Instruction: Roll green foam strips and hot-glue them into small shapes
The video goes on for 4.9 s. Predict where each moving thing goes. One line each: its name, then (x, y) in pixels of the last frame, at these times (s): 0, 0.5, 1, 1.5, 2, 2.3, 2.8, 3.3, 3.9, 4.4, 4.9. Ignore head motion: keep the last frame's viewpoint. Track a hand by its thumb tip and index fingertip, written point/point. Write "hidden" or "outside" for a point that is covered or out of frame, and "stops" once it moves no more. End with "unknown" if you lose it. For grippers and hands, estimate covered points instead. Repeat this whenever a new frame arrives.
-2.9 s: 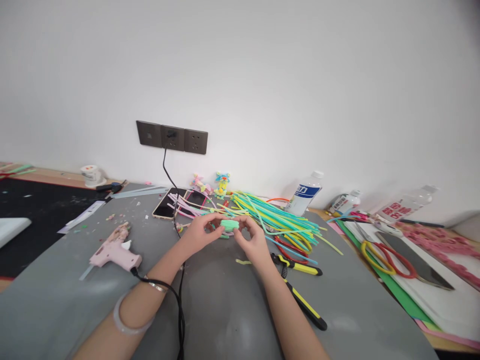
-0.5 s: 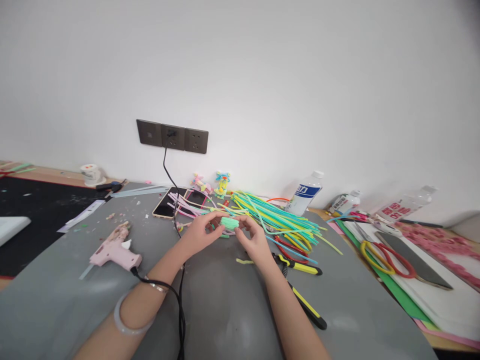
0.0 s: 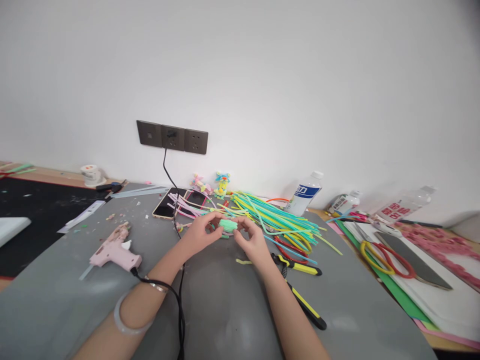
right hand: (234, 230)/(232, 223) (231, 230)/(227, 223) (232, 229)/(228, 217) (225, 235)/(226, 218) (231, 229)/(230, 220) (227, 234)/(227, 219) (229, 230)/(230, 220) stops

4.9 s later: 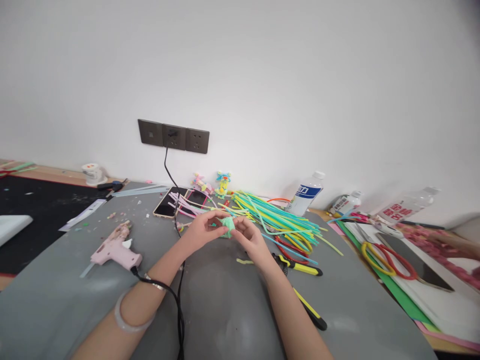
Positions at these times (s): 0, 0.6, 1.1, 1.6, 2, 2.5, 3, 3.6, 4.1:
mint green rolled craft piece: (228, 224) (230, 222) (220, 212) (220, 211) (220, 210) (218, 211) (223, 215) stops
pink hot glue gun: (115, 250) (115, 250) (115, 250) (115, 250) (111, 247) (233, 204) (258, 230) (249, 233) (252, 232)
left hand: (229, 228)/(231, 218) (229, 228)/(229, 216) (221, 216)/(218, 205) (219, 217)/(216, 208) (219, 215)/(216, 207) (220, 215)/(217, 208) (221, 220)/(220, 212) stops
right hand: (231, 229)/(233, 229) (234, 228)/(235, 217) (247, 217)/(247, 213) (130, 253)/(138, 246) (129, 258)/(133, 232) (221, 223)/(221, 211) (254, 240)/(243, 239) (245, 242)/(236, 244) (248, 241)/(239, 244)

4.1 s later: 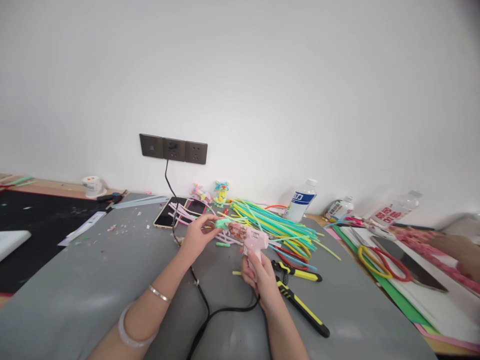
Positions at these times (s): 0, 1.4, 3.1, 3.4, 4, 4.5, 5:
pink hot glue gun: (252, 240) (252, 241) (131, 243) (136, 245) stops
short mint green strip: (223, 244) (223, 244) (223, 244) (223, 244) (217, 243) (233, 221) (238, 219)
right hand: (248, 249)/(240, 253) (247, 248)/(241, 256) (141, 254)/(145, 224) (182, 240)/(179, 238) (219, 247)/(216, 247) (234, 226)/(235, 222) (246, 220)/(247, 220)

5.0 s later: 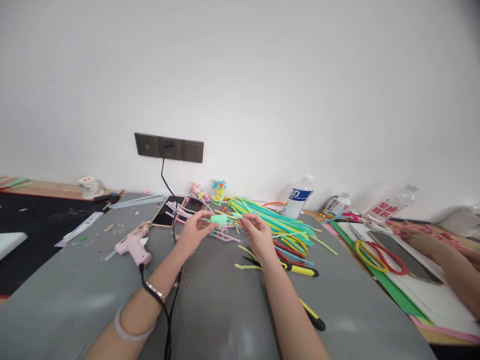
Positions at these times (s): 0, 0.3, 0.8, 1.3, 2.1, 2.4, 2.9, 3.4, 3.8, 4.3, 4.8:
mint green rolled craft piece: (218, 220) (220, 222) (222, 224) (222, 225) (222, 225) (222, 225) (223, 227) stops
short mint green strip: (235, 216) (233, 216) (231, 218) (224, 220) (223, 220) hidden hidden hidden hidden hidden hidden
right hand: (243, 217)/(244, 217) (241, 219)/(241, 216) (238, 220)/(238, 221) (231, 225)/(231, 226) (231, 224)/(232, 221) (230, 225)/(227, 218) (227, 227)/(225, 222) (226, 228)/(226, 225) (225, 229)/(226, 226) (224, 231)/(228, 228) (222, 234)/(229, 229)

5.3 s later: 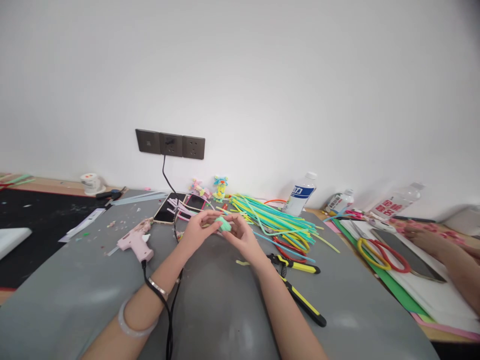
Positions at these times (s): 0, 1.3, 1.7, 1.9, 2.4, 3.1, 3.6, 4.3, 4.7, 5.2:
left hand: (224, 223)/(222, 216) (220, 221)/(219, 215) (218, 217)/(216, 212) (220, 219)/(218, 215) (208, 206)/(211, 215) (217, 217)/(214, 222) (219, 218)/(220, 223) (212, 210)/(209, 225) (215, 214)/(211, 213) (217, 216)/(215, 219)
right hand: (222, 231)/(225, 222) (224, 228)/(224, 216) (228, 228)/(228, 214) (224, 230)/(225, 217) (227, 224)/(230, 217) stops

